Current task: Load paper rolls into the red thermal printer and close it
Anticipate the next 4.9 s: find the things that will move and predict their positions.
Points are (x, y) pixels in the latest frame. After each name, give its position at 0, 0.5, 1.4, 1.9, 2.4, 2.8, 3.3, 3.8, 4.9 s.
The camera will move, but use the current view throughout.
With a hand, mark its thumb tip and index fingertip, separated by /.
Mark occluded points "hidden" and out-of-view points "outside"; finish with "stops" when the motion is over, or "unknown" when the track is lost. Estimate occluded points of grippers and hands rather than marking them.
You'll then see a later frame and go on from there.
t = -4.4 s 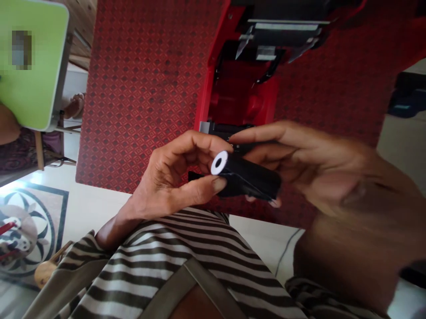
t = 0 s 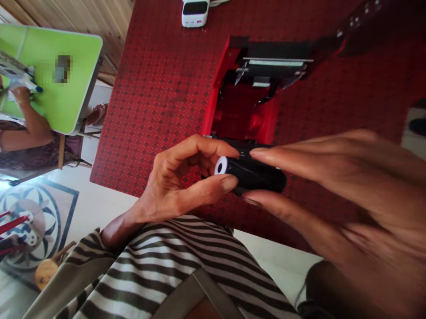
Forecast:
black paper roll with white end: (250, 173) (252, 133) (239, 124) (237, 124) (233, 121) (234, 127) (234, 123) (232, 121) (238, 124)
left hand: (237, 192)/(238, 160) (223, 156)/(216, 129) (235, 161)/(229, 139) (243, 157)/(227, 141) (229, 146)/(225, 142) (235, 149)/(219, 132) (246, 157)/(225, 133) (238, 150)/(223, 132) (225, 138)/(224, 148)
right hand: (248, 185)/(243, 157) (254, 136)/(247, 129) (237, 120)/(229, 125) (236, 123)/(229, 127) unknown

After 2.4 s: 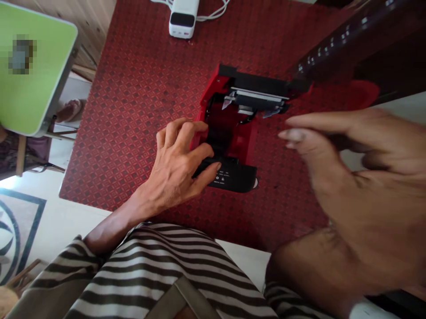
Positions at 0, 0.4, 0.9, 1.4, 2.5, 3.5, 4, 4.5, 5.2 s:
red and black thermal printer lid: (260, 90) (260, 90) (260, 90) (260, 90) (260, 90) (234, 127) (232, 127) (258, 90) (258, 90)
left hand: (215, 163)/(210, 158) (220, 168)/(205, 150) (230, 176)/(211, 150) (223, 168)/(209, 149) (212, 159)/(211, 168) (202, 143)/(200, 109) (193, 146)/(199, 119) (186, 160)/(198, 130) (199, 156)/(198, 131)

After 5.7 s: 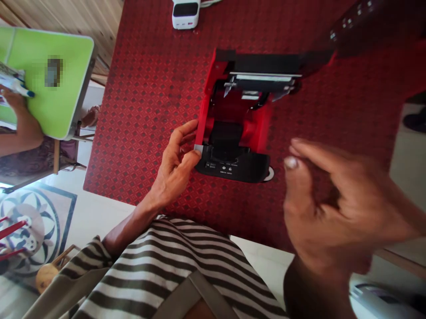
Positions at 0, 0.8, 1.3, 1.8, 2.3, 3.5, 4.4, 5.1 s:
black paper roll with white end: (227, 135) (230, 125) (225, 129) outside (288, 110) stops
black paper roll with white end: (268, 175) (268, 175) (268, 175) (268, 175) (268, 175) (362, 185) (230, 132) (229, 128)
left hand: (200, 150)/(201, 124) (183, 142)/(197, 127) (183, 137)/(199, 128) (179, 138)/(195, 126) (177, 134)/(196, 126) (215, 186)/(225, 114) (194, 163)/(195, 107) (184, 156)/(182, 100)
right hand: (282, 165)/(277, 147) (231, 126)/(221, 130) (229, 135)/(226, 141) (367, 79)/(363, 70) (269, 118)/(278, 109) (306, 196)/(297, 163) (242, 133)/(224, 139) (230, 127)/(217, 133)

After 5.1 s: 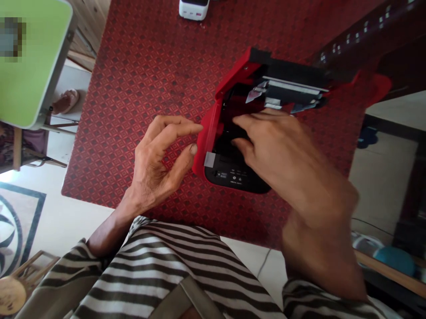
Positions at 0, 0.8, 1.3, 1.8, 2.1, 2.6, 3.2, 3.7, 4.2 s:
black paper roll with white end: (234, 135) (235, 144) (235, 142) (227, 142) (227, 142) (245, 146) (252, 142) (254, 145) (247, 148)
left hand: (195, 164)/(205, 102) (201, 150)/(231, 126) (220, 147)/(255, 121) (221, 144)/(240, 132) (218, 143)/(248, 119) (247, 161)/(253, 132) (260, 149)/(258, 150) (257, 158)/(261, 164) (233, 170)/(246, 177)
right hand: (237, 133)/(222, 139) (249, 151)/(230, 166) (254, 151)/(226, 163) (230, 145)/(235, 163) (237, 147)/(237, 160) (265, 140)/(256, 148) (270, 139)/(262, 143) (262, 157)/(261, 165) unknown

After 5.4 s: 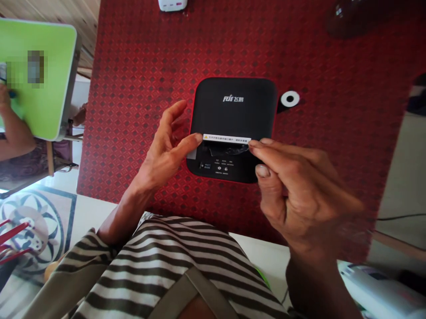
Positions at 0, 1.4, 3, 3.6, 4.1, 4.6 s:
red and black thermal printer lid: (234, 108) (259, 52) stops
black paper roll with white end: (286, 102) (286, 102) (286, 102) (286, 102) (285, 100) (352, 124)
black paper roll with white end: hidden (223, 128) (401, 145) (263, 153) (263, 153) hidden
left hand: (192, 136)/(192, 99) (194, 151)/(191, 119) (186, 145)/(190, 120) (187, 144)/(189, 119) (183, 142)/(187, 119) (206, 164)/(199, 113)
right hand: (257, 165)/(245, 134) (279, 155)/(275, 138) (394, 155)/(412, 123) (264, 165)/(272, 138) (268, 108)/(267, 95) (303, 148)/(312, 99)

